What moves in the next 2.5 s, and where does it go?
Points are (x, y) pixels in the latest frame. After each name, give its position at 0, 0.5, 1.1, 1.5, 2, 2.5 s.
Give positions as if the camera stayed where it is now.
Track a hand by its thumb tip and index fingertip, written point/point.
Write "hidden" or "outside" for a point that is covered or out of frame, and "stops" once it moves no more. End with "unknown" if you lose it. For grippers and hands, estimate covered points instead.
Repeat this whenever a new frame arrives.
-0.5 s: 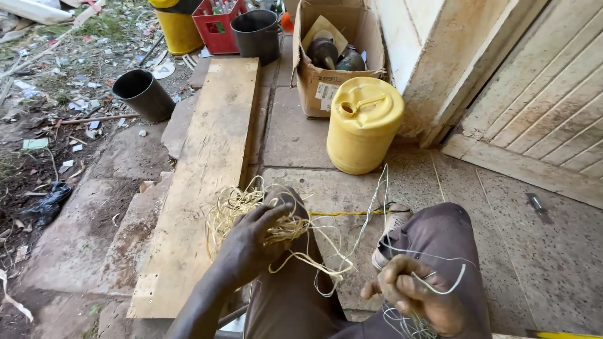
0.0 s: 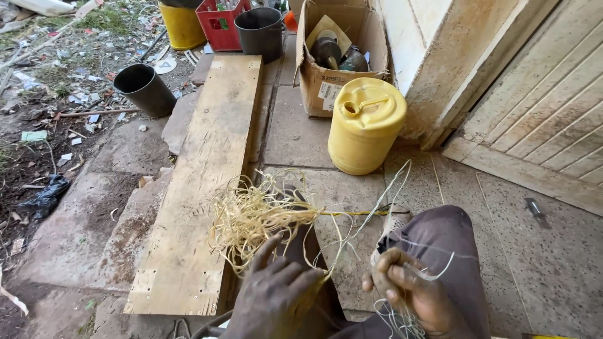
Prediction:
bunch of pale grey-white wire: (400, 297) (411, 282) (441, 290) (454, 294) hidden hidden
left hand: (315, 287)/(323, 284) (232, 243)/(232, 246) (306, 250)/(296, 235) (285, 248)/(281, 252) (277, 251)/(273, 244) (283, 268)/(282, 247)
right hand: (392, 272)/(381, 273) (413, 274)/(400, 275) (385, 323)/(375, 324) (512, 279)/(493, 270) unknown

